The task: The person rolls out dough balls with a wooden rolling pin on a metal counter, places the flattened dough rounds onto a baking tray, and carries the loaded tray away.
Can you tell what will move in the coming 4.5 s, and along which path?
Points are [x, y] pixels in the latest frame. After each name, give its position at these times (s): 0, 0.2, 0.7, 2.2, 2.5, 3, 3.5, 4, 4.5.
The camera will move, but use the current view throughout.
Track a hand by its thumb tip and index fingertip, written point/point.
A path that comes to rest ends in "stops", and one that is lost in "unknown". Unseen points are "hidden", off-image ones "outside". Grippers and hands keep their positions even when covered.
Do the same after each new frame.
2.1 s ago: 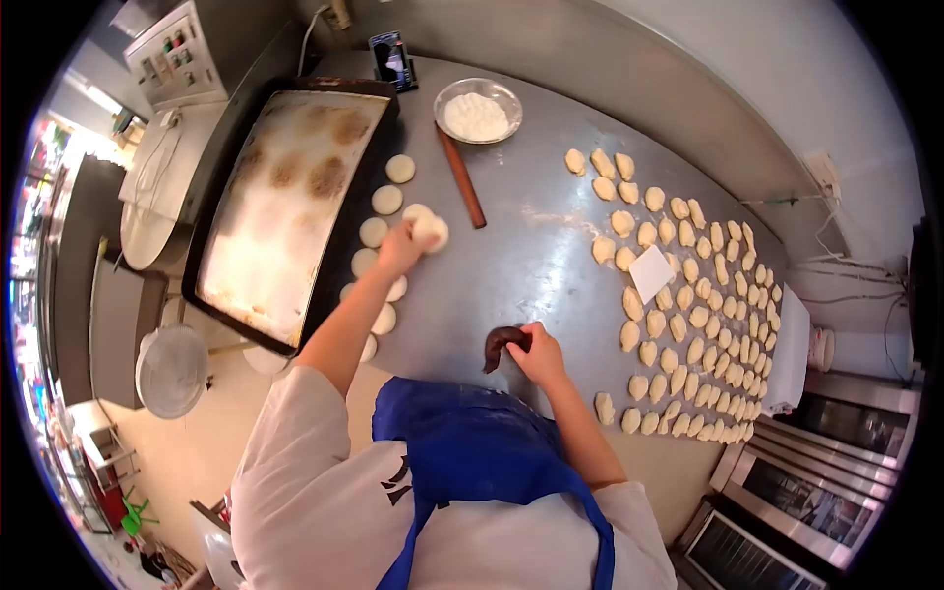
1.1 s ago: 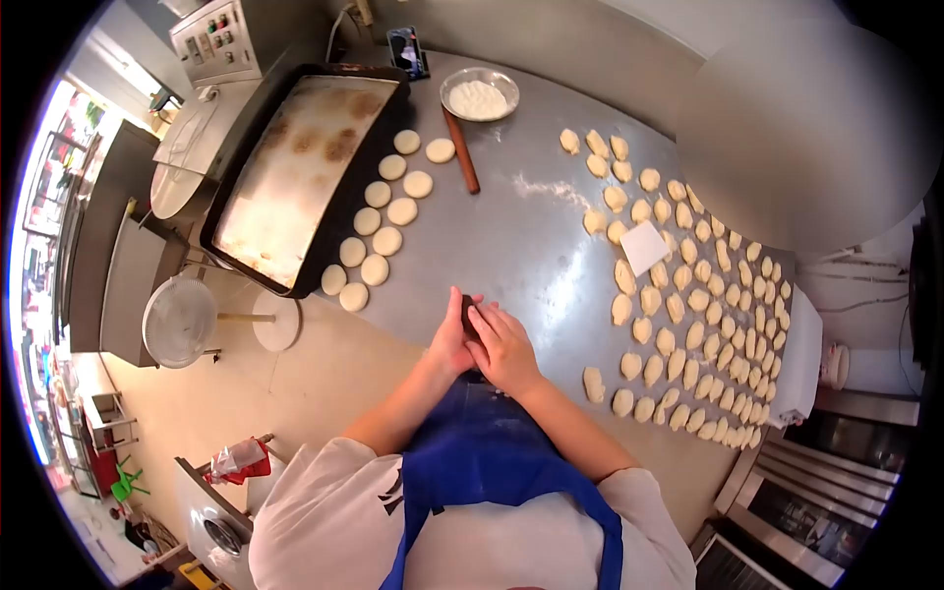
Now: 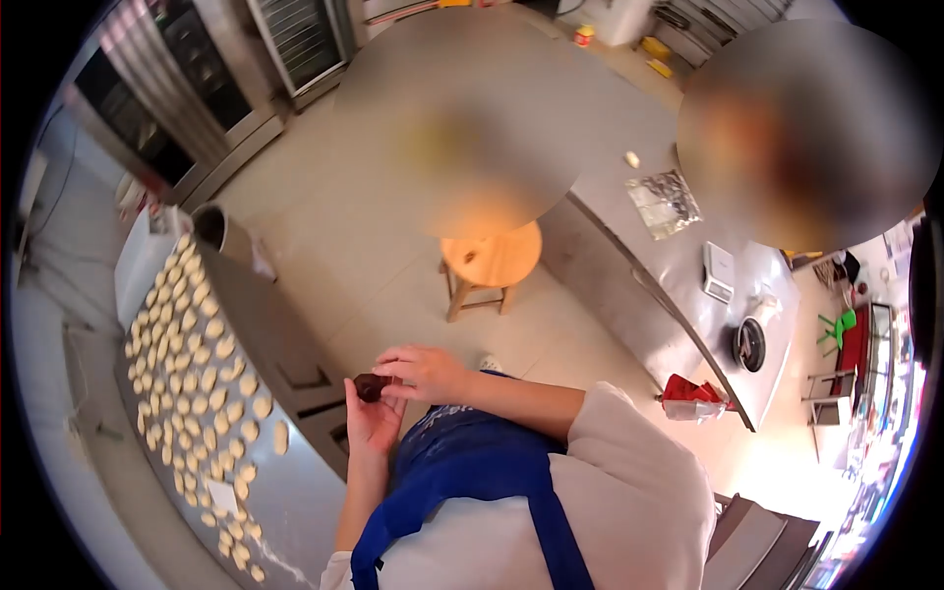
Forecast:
lump of dark brown filling paste: [370, 386] [449, 321] [585, 253] [633, 190] [641, 207] [652, 212] [658, 223] hidden hidden
left hand: [348, 377]/[373, 369] [419, 311]/[447, 311] [568, 234]/[587, 255] [631, 182]/[637, 186] [650, 198]/[650, 201] [659, 215]/[645, 193] [661, 199]/[659, 219] [666, 222]/[666, 229] [641, 399]/[635, 400]
right hand: [387, 389]/[382, 373] [467, 327]/[465, 307] [605, 259]/[609, 254] [691, 254]/[689, 257] [694, 249]/[693, 253] [691, 242]/[689, 245] [692, 246]/[690, 249] [702, 286]/[698, 290] [555, 498]/[555, 496]

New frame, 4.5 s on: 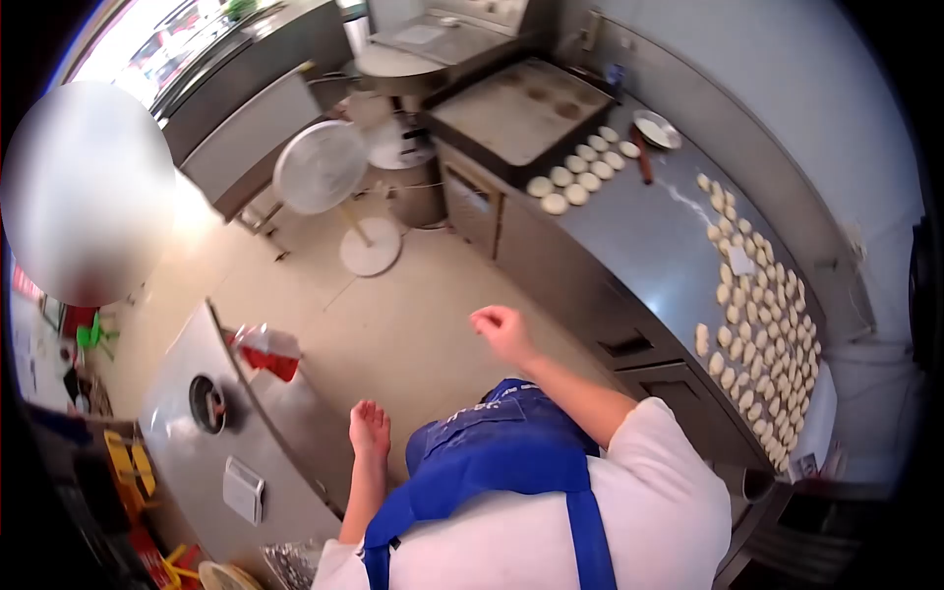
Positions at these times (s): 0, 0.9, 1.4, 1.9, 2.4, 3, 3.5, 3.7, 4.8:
wooden rolling pin: [642, 153] [642, 153] [644, 151] [633, 197] [623, 205] [631, 199] [630, 212] [632, 212] [653, 240]
round white dough piece: [630, 149] [630, 149] [630, 149] [630, 149] [627, 154] hidden hidden hidden [645, 260]
left hand: [358, 403]/[364, 402] [627, 205]/[625, 214] [649, 176]/[645, 163] [619, 231]/[624, 223] [603, 234]/[611, 230] [605, 229]/[615, 222] [597, 229]/[607, 213] [606, 229]/[612, 214] [654, 247]/[659, 239]
right hand: [475, 319]/[472, 319] [664, 231]/[666, 221] [658, 225]/[674, 219] [669, 178]/[671, 178] [628, 154]/[633, 146] [627, 246]/[634, 247] [627, 235]/[645, 222] [629, 230]/[649, 216] [664, 255]/[678, 245]

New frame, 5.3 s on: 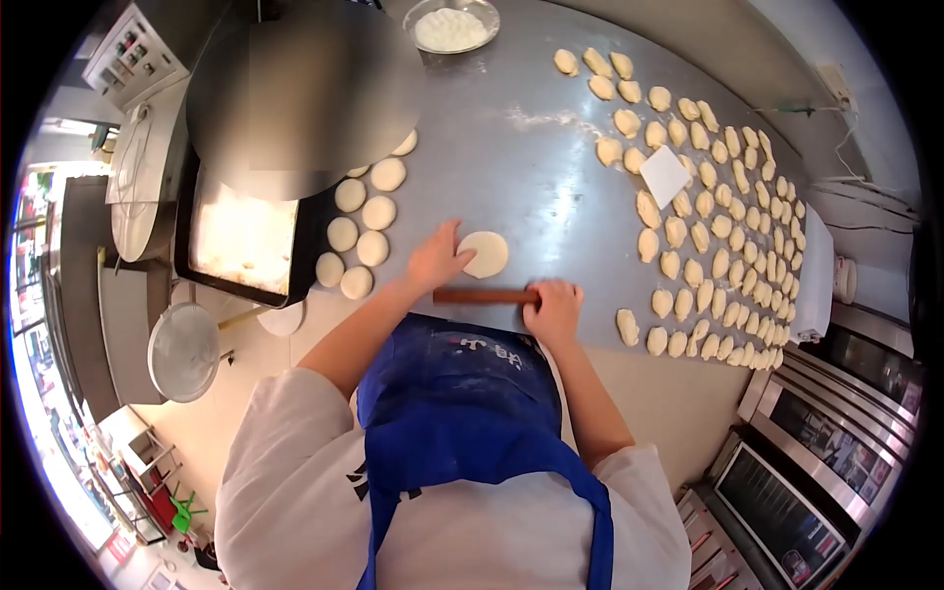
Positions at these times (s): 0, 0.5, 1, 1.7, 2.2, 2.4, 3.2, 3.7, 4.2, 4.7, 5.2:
wooden rolling pin: [496, 296] [481, 243] [481, 240] [495, 294] [492, 286] [492, 288] [503, 283] [480, 279] [412, 283] [477, 271] [465, 234]
round white dough piece: [482, 254] [480, 260] [481, 257] [439, 277] [271, 252] stops
round white dough piece: [373, 248] [373, 248] [373, 248] [373, 248] [373, 248] [373, 248] [373, 248] [373, 248] [373, 249] [372, 249] [460, 274]
left hand: [471, 253]/[455, 225] [467, 231]/[451, 191] [461, 216]/[454, 184] [429, 280]/[418, 278] [250, 238]/[266, 231] [258, 232]/[274, 228] [470, 298]/[475, 277] [452, 300]/[452, 280] [445, 286]/[451, 265] [449, 295]/[449, 279] [444, 273]/[436, 258]
right hand: [533, 301]/[532, 291] [504, 238]/[523, 204] [509, 220]/[526, 190] [521, 299]/[525, 283] [521, 297]/[526, 281] [522, 295]/[527, 280] [534, 168]/[537, 164] [491, 155]/[494, 155] [272, 261]/[274, 246] [377, 251]/[392, 236] [464, 270]/[463, 256]

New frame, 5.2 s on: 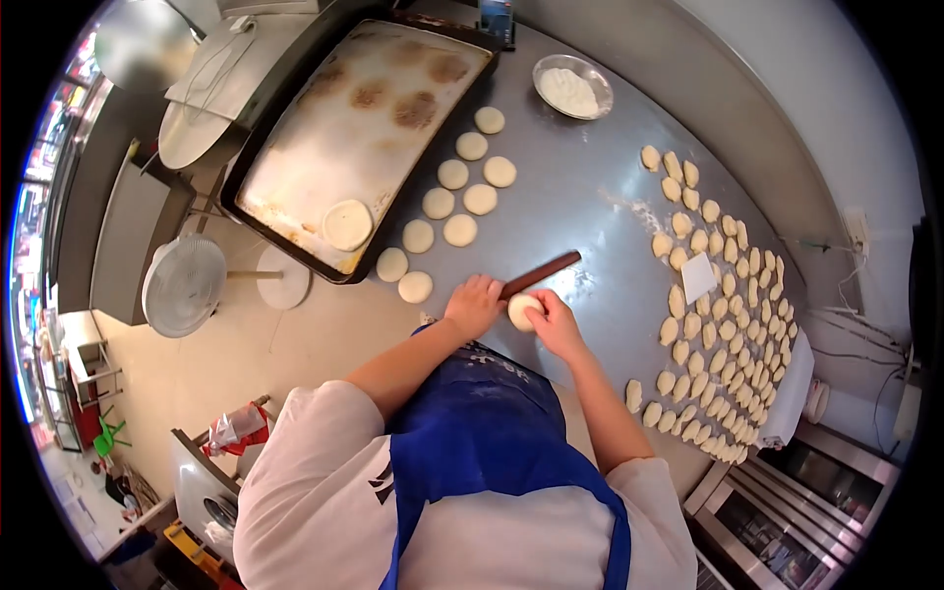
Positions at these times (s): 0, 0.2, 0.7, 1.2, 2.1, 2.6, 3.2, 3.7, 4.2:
wooden rolling pin: [531, 277] [538, 268] [538, 267] [545, 273] [565, 293] [545, 352] [544, 297] [540, 307] [537, 339]
round white dough piece: [524, 311] hidden hidden hidden [560, 316] [559, 321] [544, 294] [545, 290] [547, 302]
left hand: [501, 305]/[498, 289] [508, 293]/[507, 275] [506, 294]/[509, 271] [510, 299]/[518, 275] [564, 266]/[573, 236] [567, 317]/[560, 301] [524, 298]/[531, 257] [521, 318]/[529, 283] [537, 303]/[528, 297]
right hand: [527, 308]/[528, 296] [537, 309]/[545, 309] [531, 295]/[560, 268] [537, 288]/[562, 264] [591, 288]/[612, 270] [569, 365]/[573, 353] [559, 309]/[581, 288] [556, 339]/[570, 313] [569, 349]/[570, 337]

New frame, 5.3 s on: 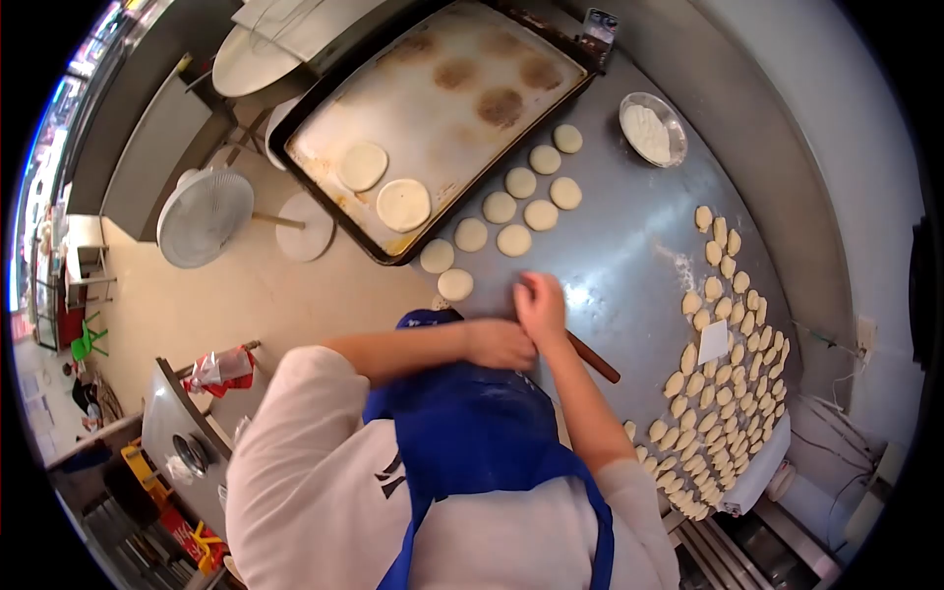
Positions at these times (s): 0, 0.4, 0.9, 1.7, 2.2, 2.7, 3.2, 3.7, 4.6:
wooden rolling pin: [578, 347] [568, 342] [583, 283] [576, 285] [572, 340] [570, 340] [559, 365] [578, 327] [578, 325]
round white dough piece: [454, 283] [447, 302] hidden hidden [575, 341] [575, 339] [575, 343] [573, 320] [575, 321]
left hand: [515, 348]/[529, 342] [527, 346]/[541, 333] [539, 301]/[553, 279] [532, 302]/[542, 281] [560, 336]/[576, 303] [552, 344]/[573, 315] [584, 339]/[586, 325] [569, 300]/[573, 269] [560, 327]/[579, 299]
right hand: [519, 288]/[525, 277] [448, 308]/[459, 295] [567, 328]/[575, 328] [562, 306]/[595, 290] [590, 350]/[605, 349] [583, 361]/[607, 346] [567, 383]/[586, 370] [594, 343]/[602, 336] [595, 340]/[625, 324]

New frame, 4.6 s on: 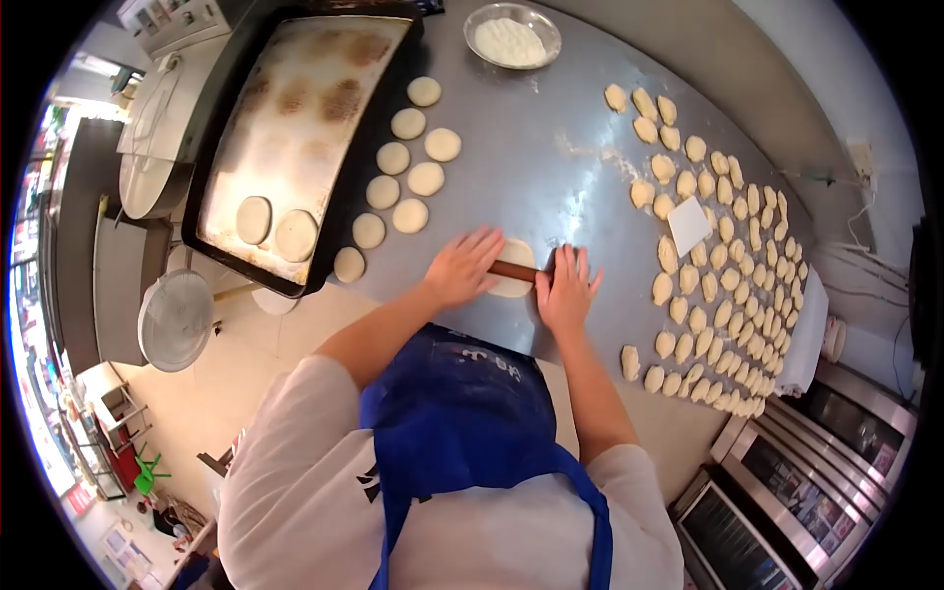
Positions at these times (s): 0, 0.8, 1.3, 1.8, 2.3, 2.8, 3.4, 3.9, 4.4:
wooden rolling pin: [512, 270] [504, 320] [517, 292] [497, 279] [474, 285] [459, 249] [480, 235] [497, 236] [520, 259]
round white dough piece: [510, 267] [441, 259] [225, 202] [218, 207] stops
round white dough piece: [410, 215] [410, 215] [410, 215] [410, 215] [408, 215] [512, 292] hidden hidden [520, 284]
left hand: [493, 281]/[500, 243] [415, 258]/[408, 255] [201, 198]/[212, 193] [332, 242]/[330, 218] [463, 300]/[469, 284] [452, 266]/[455, 240] [450, 266]/[453, 239] [461, 271]/[463, 243] [502, 248]/[495, 200]
right hand: [540, 277]/[565, 248] [539, 329]/[544, 316] [539, 324]/[551, 312] [530, 298]/[536, 281] [404, 216]/[422, 202] [509, 286]/[512, 276] [484, 273]/[506, 238] [484, 262]/[504, 230] [542, 241]/[561, 223]

